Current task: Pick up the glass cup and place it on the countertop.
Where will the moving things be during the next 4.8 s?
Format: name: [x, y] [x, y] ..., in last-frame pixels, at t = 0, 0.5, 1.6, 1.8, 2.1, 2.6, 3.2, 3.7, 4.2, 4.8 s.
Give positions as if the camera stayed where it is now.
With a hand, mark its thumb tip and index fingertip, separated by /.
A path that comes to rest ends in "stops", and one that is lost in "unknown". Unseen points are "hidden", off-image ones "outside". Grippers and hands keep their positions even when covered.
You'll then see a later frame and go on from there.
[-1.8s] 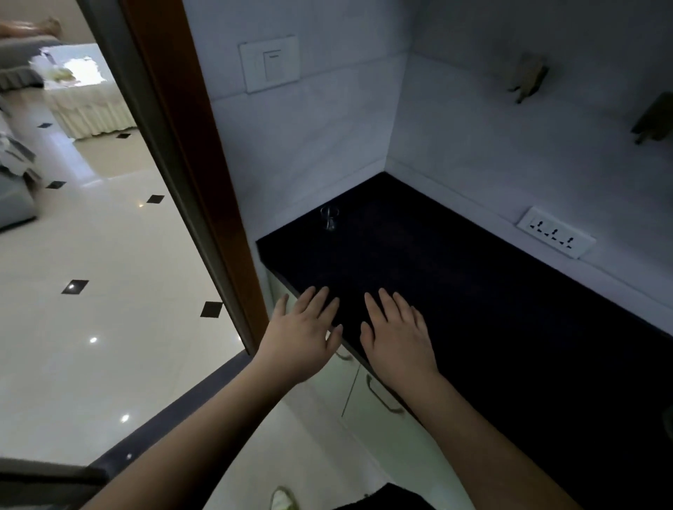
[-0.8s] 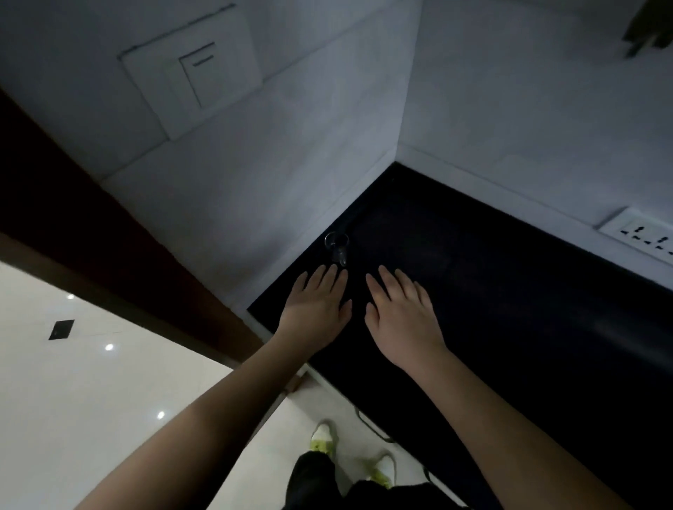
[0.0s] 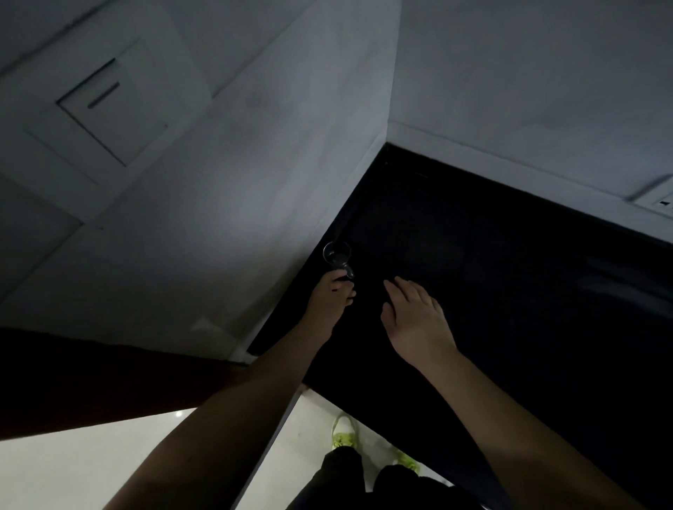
small clear glass cup with handle: [338, 256] [337, 256] [435, 308] [472, 330] [541, 381] outside outside hidden hidden hidden
left hand: [348, 286]/[348, 277] [345, 277]/[354, 281] [411, 302]/[397, 334] [449, 315]/[430, 347] [512, 352]/[500, 382] outside outside unknown
right hand: [385, 303]/[388, 277] [393, 304]/[391, 283] [491, 320]/[452, 312] [532, 354]/[489, 337] [605, 430]/[554, 392] outside unknown

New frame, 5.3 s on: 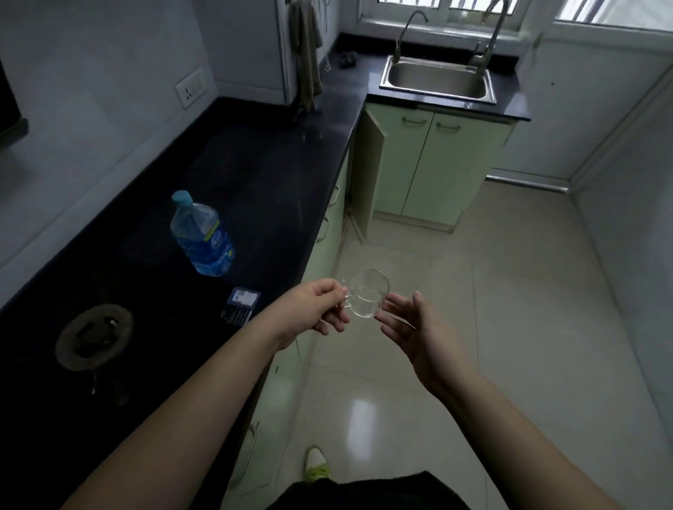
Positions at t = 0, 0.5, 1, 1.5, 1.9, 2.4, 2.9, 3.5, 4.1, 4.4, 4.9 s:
small clear glass cup with handle: [368, 292] [356, 217] [363, 162] [315, 152] [269, 150] [258, 163] [243, 183] stops
left hand: [346, 290]/[345, 305] [339, 214]/[337, 229] [348, 167]/[353, 177] [301, 161]/[309, 168] [257, 161]/[266, 166] [251, 173]/[259, 176] [235, 197]/[243, 195] [231, 202]/[239, 201] [231, 201]/[238, 201] [229, 207]/[232, 209] [235, 230]/[241, 225]
right hand: [411, 294]/[383, 297] [393, 218]/[369, 223] [388, 160]/[371, 167] [334, 145]/[319, 150] [284, 149]/[273, 150] [265, 159]/[260, 162] [252, 178]/[245, 183] [253, 181]/[243, 186] [257, 183]/[247, 188] [257, 173]/[250, 179] [232, 163]/[225, 168]

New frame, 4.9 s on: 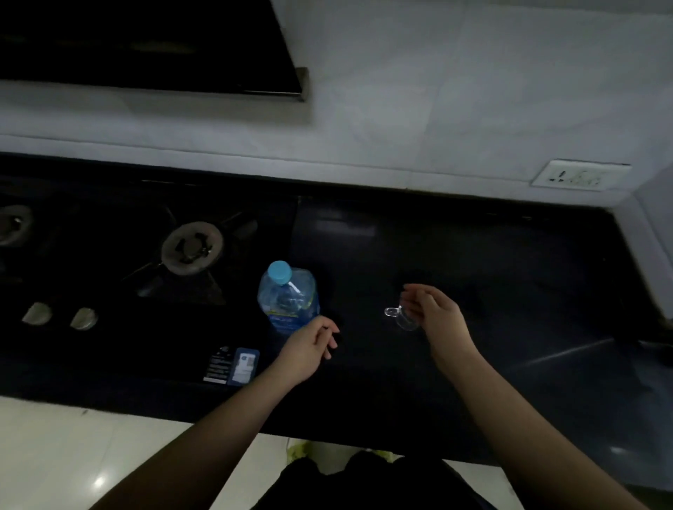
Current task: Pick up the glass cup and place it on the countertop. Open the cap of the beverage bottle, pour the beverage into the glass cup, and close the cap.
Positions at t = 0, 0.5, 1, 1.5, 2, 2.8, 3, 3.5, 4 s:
left hand: [327, 329]/[337, 335] [274, 352]/[279, 353] [288, 313]/[277, 255] [296, 318]/[296, 272] [293, 316]/[291, 259] [292, 318]/[292, 267] [292, 318]/[293, 268] [293, 316]/[292, 269] [293, 316]/[292, 261]
right hand: [420, 294]/[404, 288] [315, 255]/[303, 261] [256, 257]/[295, 283] [263, 257]/[295, 283] [266, 277]/[274, 259] [267, 277]/[279, 254] [265, 276]/[291, 261] [272, 264]/[293, 268] [251, 250]/[294, 264]

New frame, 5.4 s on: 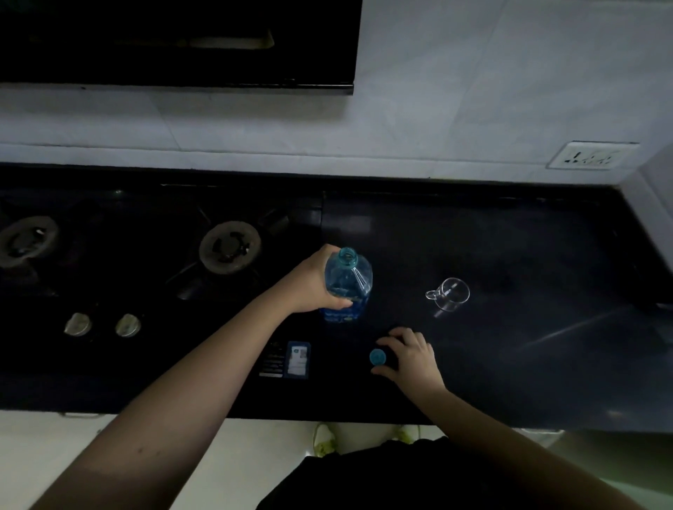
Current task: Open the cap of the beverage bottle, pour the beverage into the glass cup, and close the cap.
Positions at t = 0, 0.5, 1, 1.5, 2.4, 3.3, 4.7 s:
plastic beverage bottle with blue label: [347, 286] [344, 285] [346, 284] [372, 281] [400, 285] [409, 290] [404, 293]
left hand: [352, 305]/[344, 258] [348, 320]/[336, 274] [350, 321]/[339, 278] [370, 317]/[357, 275] [384, 315]/[373, 273] [401, 319]/[379, 277] [391, 324]/[380, 280]
right hand: [372, 366]/[377, 337] [352, 300]/[371, 263] [342, 295]/[365, 250] [382, 297]/[401, 259] [422, 295]/[427, 283] [429, 296]/[430, 290] [426, 299]/[422, 293]

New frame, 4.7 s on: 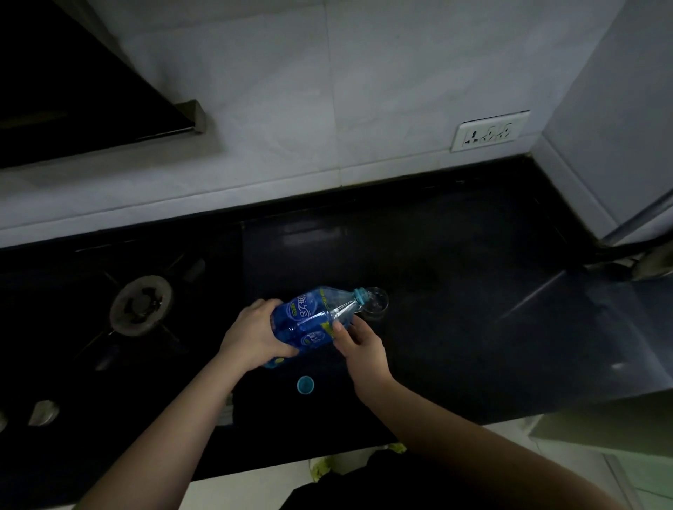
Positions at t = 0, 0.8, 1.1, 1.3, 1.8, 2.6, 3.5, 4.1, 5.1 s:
plastic beverage bottle with blue label: [313, 318] [305, 318] [298, 315] [291, 311] [274, 312] [262, 317] [255, 320] stops
light blue bottle cap: [305, 385] [305, 385] [305, 385] [305, 385] [305, 385] [303, 384] [231, 282] [231, 294] [221, 304]
left hand: [301, 355]/[290, 308] [296, 353]/[283, 307] [291, 351]/[277, 304] [288, 349]/[276, 301] [284, 348]/[269, 302] [269, 354]/[260, 315] [264, 336]/[249, 284] [258, 339]/[247, 287] [257, 338]/[248, 286]
right hand: [330, 321]/[335, 312] [324, 319]/[325, 311] [314, 318]/[316, 303] [307, 321]/[316, 295] [283, 328]/[298, 294] [287, 395]/[300, 360] [226, 292]/[229, 272] [228, 305]/[220, 286] [223, 304]/[205, 289]

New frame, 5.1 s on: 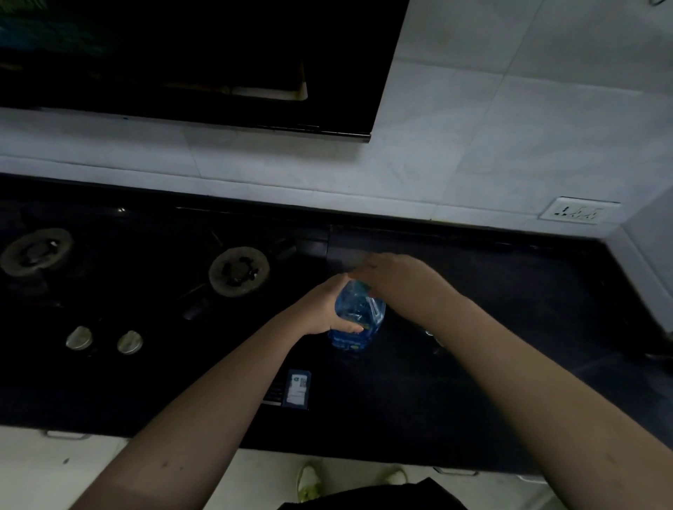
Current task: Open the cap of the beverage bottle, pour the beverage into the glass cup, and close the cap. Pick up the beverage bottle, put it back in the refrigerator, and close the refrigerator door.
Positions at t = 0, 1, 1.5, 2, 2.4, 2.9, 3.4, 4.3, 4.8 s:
left hand: [361, 329]/[356, 280] [364, 331]/[357, 283] [363, 330]/[359, 283] [363, 332]/[359, 282] [364, 332]/[359, 282] [364, 334]/[356, 278] [354, 334]/[345, 301] [316, 489]/[271, 409] outside
right hand: [363, 287]/[344, 270] [359, 288]/[358, 271] [349, 278]/[372, 280] [352, 279]/[365, 271] [359, 274]/[365, 274] [360, 290]/[383, 291] [415, 341]/[417, 312] [352, 442]/[341, 385] outside

